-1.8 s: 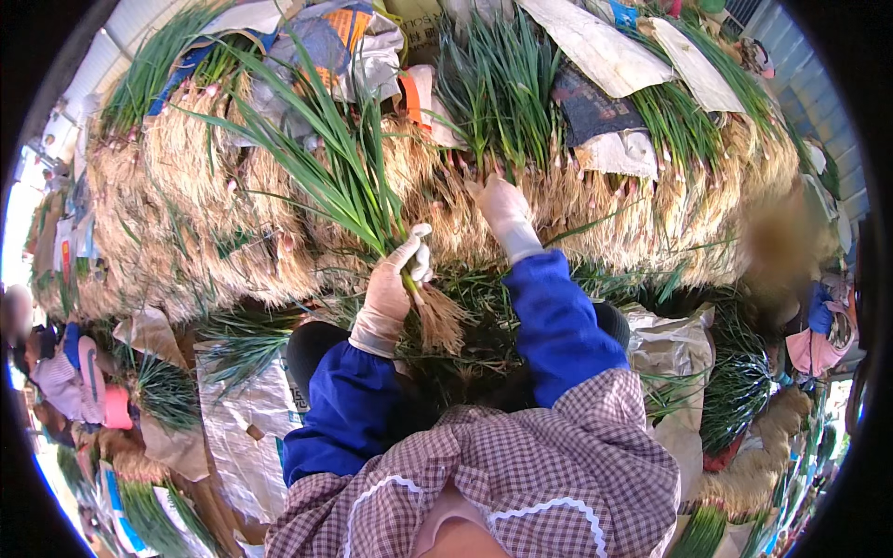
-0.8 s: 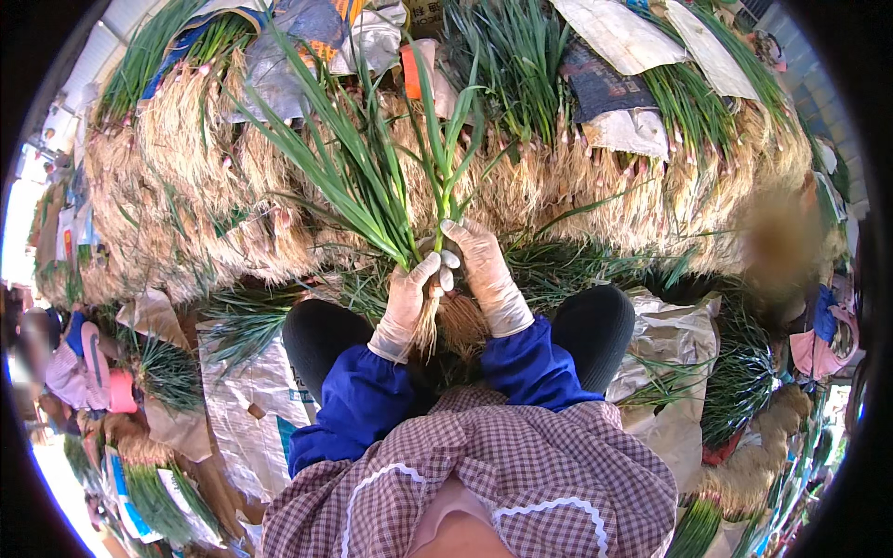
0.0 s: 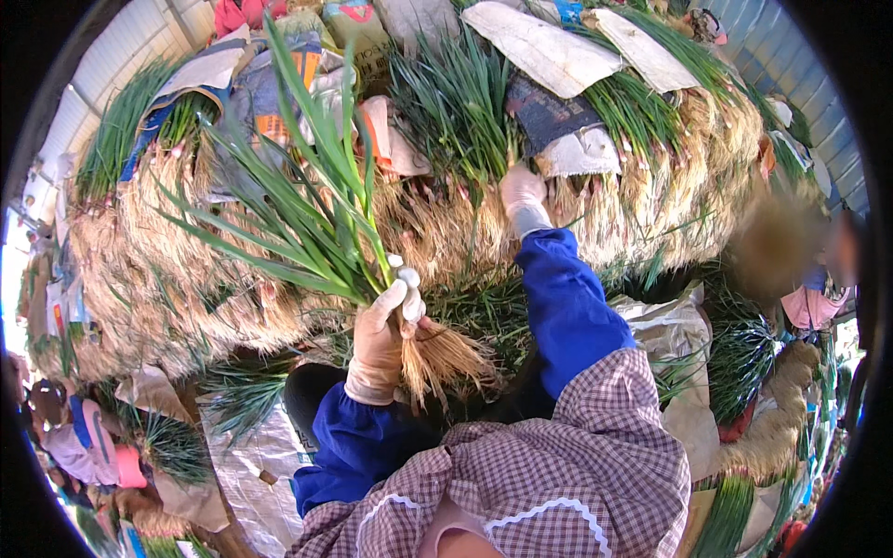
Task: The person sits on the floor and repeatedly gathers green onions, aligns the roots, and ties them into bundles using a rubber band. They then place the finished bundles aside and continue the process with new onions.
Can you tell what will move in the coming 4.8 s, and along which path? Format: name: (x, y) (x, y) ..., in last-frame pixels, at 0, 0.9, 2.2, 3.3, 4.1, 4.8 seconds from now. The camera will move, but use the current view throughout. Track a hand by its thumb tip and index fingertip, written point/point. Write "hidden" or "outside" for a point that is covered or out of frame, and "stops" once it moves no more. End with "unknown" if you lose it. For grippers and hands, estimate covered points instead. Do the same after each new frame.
bunch of green onions: (357, 262) (369, 286) (386, 277) (386, 303) (418, 311) (394, 304)
left hand: (397, 283)/(399, 262) (383, 312)/(409, 312) (412, 299)/(419, 312) (422, 326)/(428, 324) (443, 347)/(447, 351) (427, 331)/(431, 319)
right hand: (504, 177)/(515, 180) (500, 181)/(520, 182) (442, 287)/(440, 294) (474, 284)/(472, 292) (440, 334)/(447, 326) (478, 259)/(481, 258)

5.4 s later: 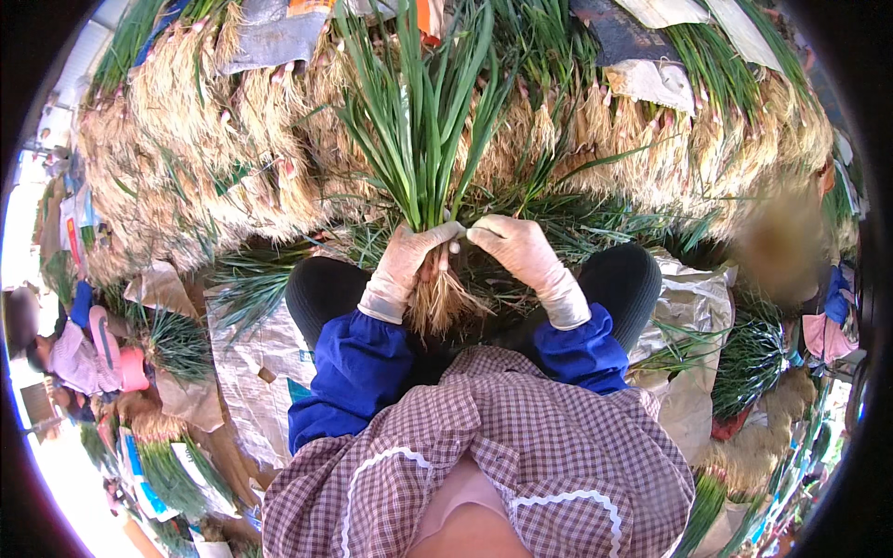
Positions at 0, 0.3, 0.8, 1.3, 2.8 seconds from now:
bunch of green onions: (423, 188) (430, 193) (346, 121) (400, 156) (410, 177)
left hand: (453, 226)/(457, 228) (440, 231)/(461, 229) (393, 147)/(406, 130) (445, 175)/(456, 182) (431, 208)/(451, 217)
right hand: (472, 238)/(476, 231) (492, 201)/(485, 193) (547, 117)/(551, 115) (477, 230)/(484, 216) (514, 163)/(504, 175)

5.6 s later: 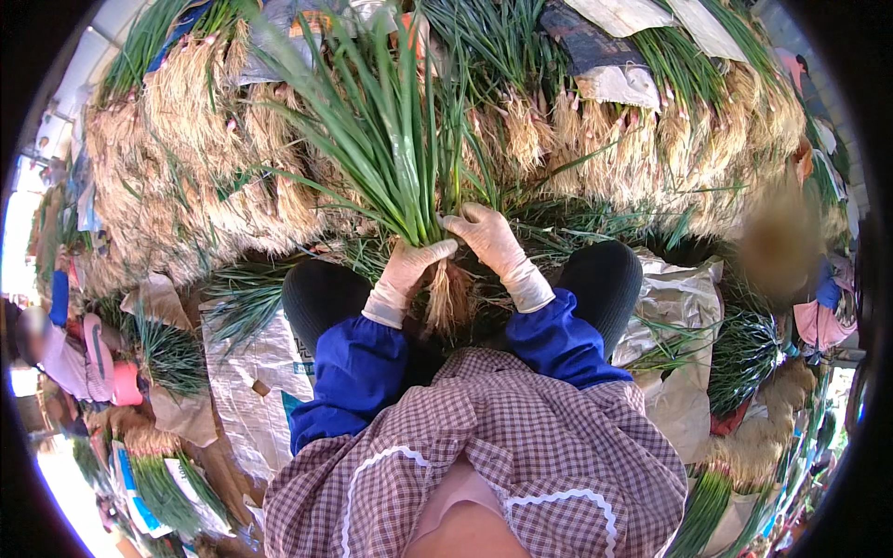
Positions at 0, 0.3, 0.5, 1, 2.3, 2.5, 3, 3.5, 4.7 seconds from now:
bunch of green onions: (412, 202) (395, 210) (403, 208) (410, 214) (341, 217) (297, 153) (379, 166) (392, 180) (355, 176)
left hand: (447, 240)/(445, 224) (422, 234)/(432, 238) (422, 235)/(432, 247) (434, 246)/(438, 260) (372, 255)/(375, 226) (342, 192)/(357, 157) (419, 189)/(431, 182) (436, 199)/(442, 205) (360, 200)/(383, 193)
right hand: (453, 225)/(461, 223) (513, 189)/(502, 187) (449, 233)/(452, 227) (448, 230)/(450, 231) (668, 298)/(669, 291) (646, 248)/(646, 234) (518, 114)/(526, 110) (453, 172)/(459, 172) (447, 257)/(450, 248)

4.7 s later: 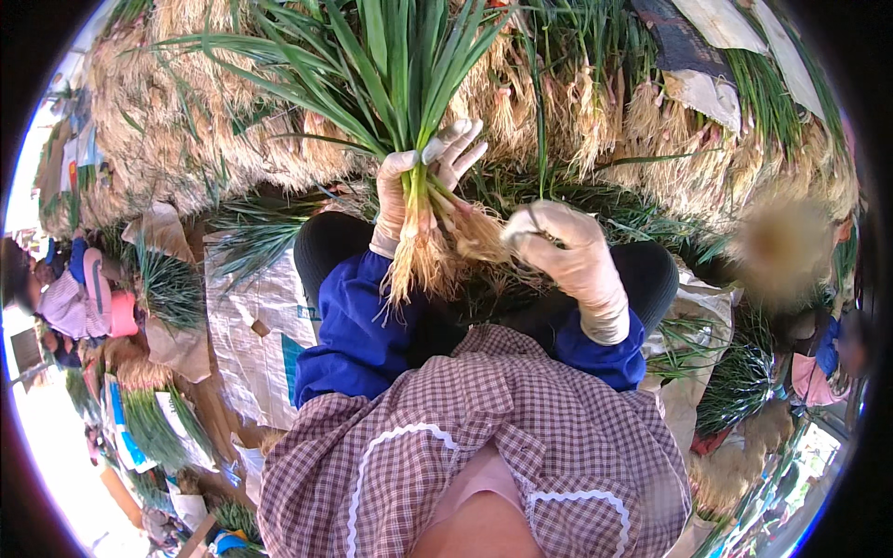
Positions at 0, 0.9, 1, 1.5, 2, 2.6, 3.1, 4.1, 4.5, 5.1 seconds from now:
bunch of green onions: (405, 126) (406, 53) (401, 70) (408, 105) (443, 138) (440, 138) (450, 147) (418, 138) (437, 144) (451, 153)
left hand: (408, 155)/(437, 151) (416, 69)/(436, 82) (419, 81)/(443, 91) (440, 142)/(453, 129) (485, 175)/(490, 166) (472, 174)/(490, 165) (488, 192)/(492, 189) (465, 176)/(468, 158) (477, 183)/(479, 175) (494, 191)/(492, 170)
right hand: (502, 241)/(507, 231) (549, 271)/(546, 255) (552, 212)/(565, 203) (619, 80)/(623, 72) (529, 180)/(537, 141) (528, 139)/(538, 134) (512, 157)/(512, 151) (608, 122)/(599, 118) (536, 161)/(537, 160) (508, 193)/(519, 204)

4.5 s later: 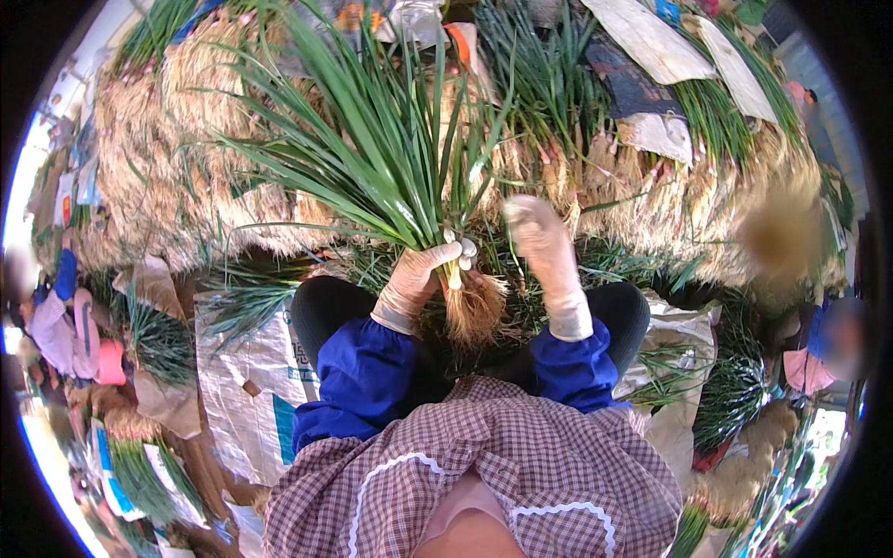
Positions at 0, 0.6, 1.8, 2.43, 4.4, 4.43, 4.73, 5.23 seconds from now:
bunch of green onions: (419, 212) (431, 219) (414, 232) (420, 239) (401, 190) (402, 191) (417, 208) (418, 218)
left hand: (455, 245)/(457, 238) (471, 251)/(468, 233) (446, 267)/(450, 266) (454, 279)/(449, 267) (443, 227)/(450, 214) (448, 226)/(455, 212) (464, 236)/(463, 224) (454, 248)/(463, 254)
right hand: (506, 221)/(507, 221) (483, 252)/(493, 261) (480, 251)/(486, 256) (522, 254)/(531, 245) (565, 139)/(558, 139) (559, 151)/(553, 149) (490, 245)/(497, 249) (491, 213)/(488, 223)

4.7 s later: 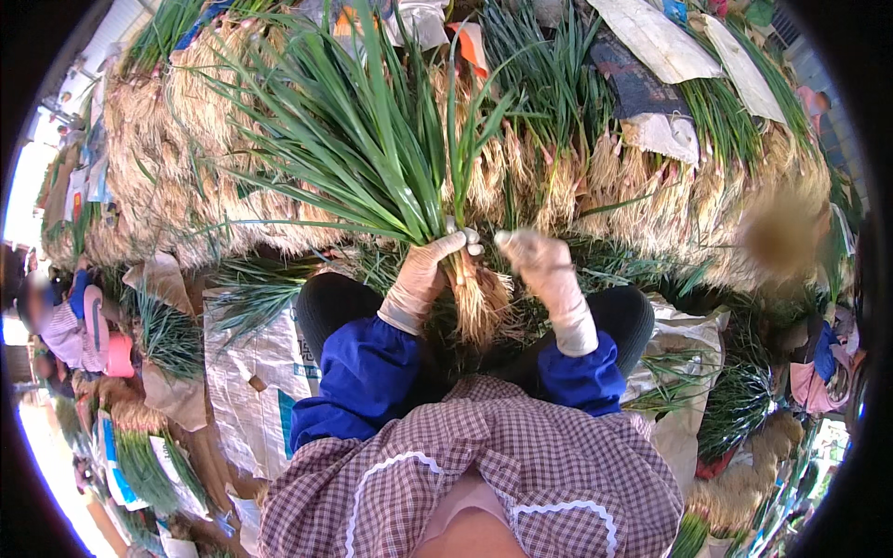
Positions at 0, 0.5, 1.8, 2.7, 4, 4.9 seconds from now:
bunch of green onions: (416, 209) (418, 219) (385, 186) (431, 237) (447, 228) (447, 228)
left hand: (462, 237)/(462, 225) (453, 249)/(463, 255) (424, 225)/(434, 207) (458, 280)/(465, 278) (473, 263)/(477, 271) (465, 268)/(472, 288)
right hand: (488, 246)/(497, 251) (491, 215)/(488, 224) (545, 157)/(553, 158) (470, 269)/(470, 259) (488, 278)/(508, 270) (480, 268)/(484, 265)

